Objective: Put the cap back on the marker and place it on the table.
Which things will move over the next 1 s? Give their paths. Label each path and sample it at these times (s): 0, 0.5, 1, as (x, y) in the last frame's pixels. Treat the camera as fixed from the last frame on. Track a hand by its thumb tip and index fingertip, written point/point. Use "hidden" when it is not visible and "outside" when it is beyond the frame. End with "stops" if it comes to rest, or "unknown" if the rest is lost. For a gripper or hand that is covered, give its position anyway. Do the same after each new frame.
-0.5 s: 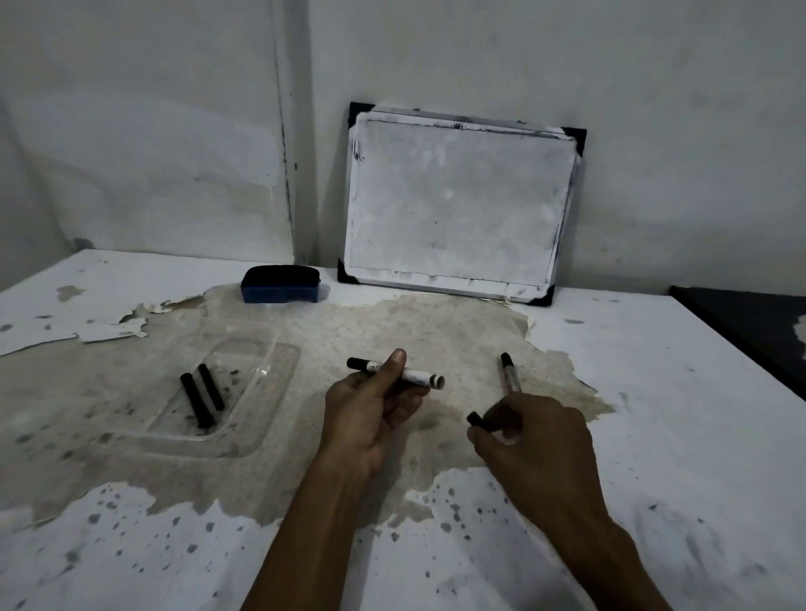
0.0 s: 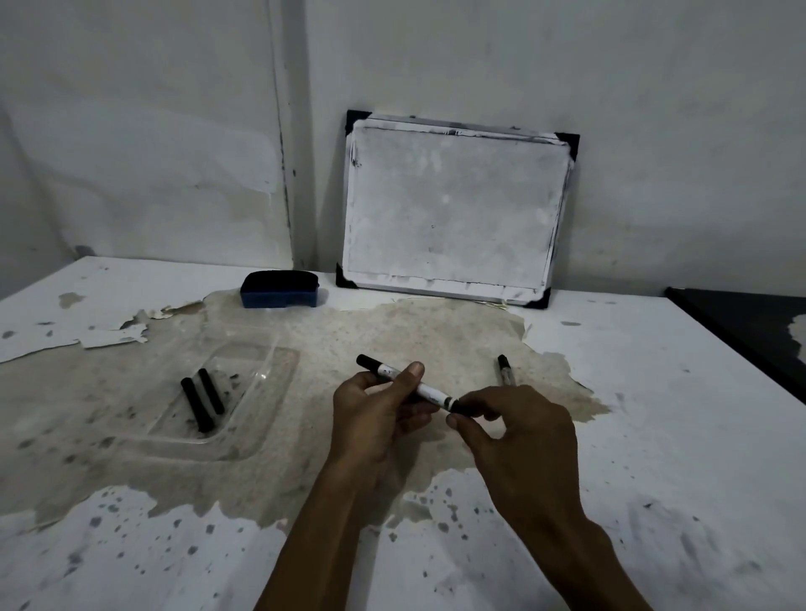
white marker with black end: (405, 382) (422, 380) (478, 394)
small black marker cap: (461, 408) (461, 422) (479, 439)
left hand: (419, 365)/(414, 375) (438, 370)/(423, 360) (500, 377)/(467, 362)
right hand: (445, 422)/(451, 403) (445, 431)/(462, 423) (533, 400)/(535, 403)

